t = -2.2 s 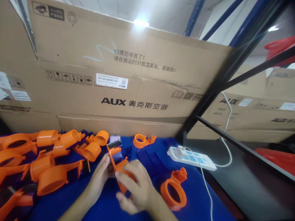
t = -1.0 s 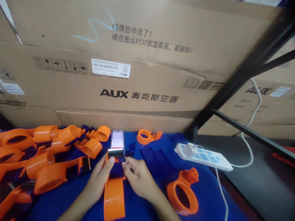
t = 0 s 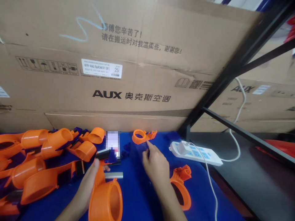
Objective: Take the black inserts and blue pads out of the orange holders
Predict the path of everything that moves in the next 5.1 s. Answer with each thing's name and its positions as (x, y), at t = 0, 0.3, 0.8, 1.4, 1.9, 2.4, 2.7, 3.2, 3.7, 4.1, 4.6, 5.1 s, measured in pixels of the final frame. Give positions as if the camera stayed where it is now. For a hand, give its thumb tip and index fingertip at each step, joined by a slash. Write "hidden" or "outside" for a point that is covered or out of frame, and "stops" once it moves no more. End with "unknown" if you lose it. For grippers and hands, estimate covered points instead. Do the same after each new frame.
orange tape dispenser holder: (109, 194) (108, 193) (112, 192) (113, 197) (104, 198) (95, 202) (99, 201) (104, 197) (106, 203) (89, 191) (92, 192) (92, 193)
flat blue pad: (142, 150) (142, 152) (144, 159) stops
small blue side clip: (117, 156) (119, 156) (118, 157) (117, 163) (116, 163) (114, 162) (115, 161) (130, 158) hidden hidden hidden hidden
black insert strip: (108, 157) (110, 157) (109, 157) (108, 162) hidden hidden hidden (103, 159) (114, 165) (120, 160) stops
right hand: (147, 150)/(145, 141) (151, 152)/(147, 145) (118, 171)/(116, 150) (118, 169)/(114, 150) (116, 170)/(112, 153) (119, 169)/(111, 156) (120, 164)/(114, 155) (130, 158)/(133, 166) (116, 171)/(112, 159) (127, 162)/(124, 157) (127, 164)/(125, 160) (127, 165)/(123, 161)

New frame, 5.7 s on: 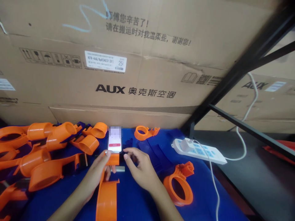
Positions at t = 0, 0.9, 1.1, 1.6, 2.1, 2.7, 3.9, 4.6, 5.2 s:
orange tape dispenser holder: (107, 192) (100, 199) (102, 200) (101, 197) (101, 194) (103, 188) (115, 193) (110, 197) (164, 139)
orange tape dispenser holder: (88, 144) (88, 144) (88, 144) (88, 144) (88, 144) (88, 144) (85, 147) (92, 146) (93, 153)
silver metal blade: (114, 152) (119, 166) (120, 168) (119, 168) (116, 170) (111, 173) stops
left hand: (111, 150)/(114, 161) (108, 162)/(113, 162) (110, 167)/(116, 168) (104, 163)/(108, 169) (102, 163)/(106, 166) (97, 153)/(101, 150) (84, 151)/(88, 134) (86, 139)/(99, 130) (87, 142)/(104, 132)
right hand: (126, 155)/(123, 151) (133, 155)/(132, 157) (130, 166)/(128, 168) (125, 171)/(124, 172) (119, 169)/(120, 171) (115, 179)/(112, 169) (128, 206)/(116, 169) (116, 212)/(115, 170) (163, 142)/(168, 136)

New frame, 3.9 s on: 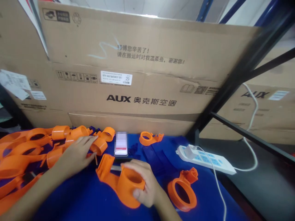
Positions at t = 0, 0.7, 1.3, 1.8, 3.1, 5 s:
orange tape dispenser holder: (123, 182) (118, 184) (167, 145) stops
orange tape dispenser holder: (98, 145) (104, 146) (106, 149) (109, 151) (123, 173) (108, 180)
flat blue pad: hidden hidden (111, 160) (114, 163) (122, 158) (149, 150)
small blue side clip: hidden hidden hidden hidden (129, 148) (118, 147)
black insert strip: hidden hidden hidden hidden (122, 145) (112, 145)
left hand: (96, 151)/(99, 137) (97, 141)/(108, 134) (99, 143)/(113, 135) (103, 144)/(114, 138) (125, 149)/(126, 144) (110, 143)/(115, 144)
right hand: (133, 193)/(123, 165) (124, 197)/(122, 165) (166, 147)/(171, 142) (177, 150)/(172, 150) (124, 151)/(128, 153) (157, 150)/(154, 142)

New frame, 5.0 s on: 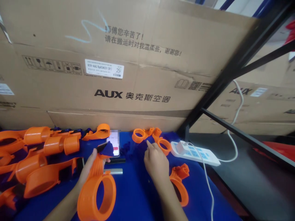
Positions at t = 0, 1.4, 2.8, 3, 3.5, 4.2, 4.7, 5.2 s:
orange tape dispenser holder: (96, 189) (107, 188) (103, 194) (102, 195) (102, 195) (108, 197) (101, 195) (106, 196)
flat blue pad: (142, 150) (143, 157) stops
small blue side clip: (108, 149) (119, 155) (115, 158) (114, 159) (114, 158) (117, 162) (134, 150) hidden
black insert strip: (101, 147) (111, 152) (106, 156) (105, 157) (105, 157) (109, 159) (107, 155) (109, 157)
left hand: (98, 145)/(105, 146) (111, 152)/(114, 160) (112, 153)/(113, 154) (113, 156)/(111, 157) (112, 154)/(111, 158) (113, 157)/(114, 161) (109, 154)/(110, 156) (113, 157)/(113, 157)
right hand: (150, 149)/(147, 140) (127, 155)/(125, 143) (117, 167)/(113, 150) (117, 168)/(112, 151) (117, 167)/(113, 151) (118, 167)/(113, 154) (133, 150)/(131, 154) (127, 154)/(124, 148)

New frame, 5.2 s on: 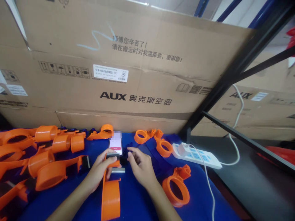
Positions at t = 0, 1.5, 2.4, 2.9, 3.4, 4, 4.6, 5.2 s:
orange tape dispenser holder: (110, 192) hidden (102, 179) (105, 194) (99, 188) (92, 180) (113, 181) (143, 142)
black insert strip: (112, 156) (116, 164) (115, 160) (116, 160) (116, 160) (116, 160) hidden hidden
silver metal blade: hidden hidden (107, 145) (117, 158) (131, 155) (112, 171) hidden hidden
right hand: (129, 153)/(127, 148) (120, 167)/(118, 164) (121, 163)/(118, 159) (121, 158)/(121, 162) (129, 156)/(128, 159) (118, 172)/(117, 174) (121, 174)/(118, 152) (142, 147)/(147, 137)

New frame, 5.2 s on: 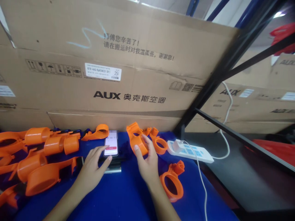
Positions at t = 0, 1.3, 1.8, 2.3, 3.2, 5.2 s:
orange tape dispenser holder: (137, 139) (105, 154) (77, 171) (70, 175) (56, 183) (56, 183)
orange tape dispenser holder: (47, 177) (48, 173) (47, 174) (44, 175) (112, 157) (90, 173)
flat blue pad: hidden hidden hidden (68, 169) (119, 145) (119, 163)
left hand: (109, 155)/(109, 146) (66, 172)/(71, 160) unknown
right hand: (137, 145)/(142, 135) (116, 148)/(110, 144) (86, 167)/(89, 157) (87, 177)/(80, 170) (123, 148)/(124, 138) (122, 148)/(125, 156)

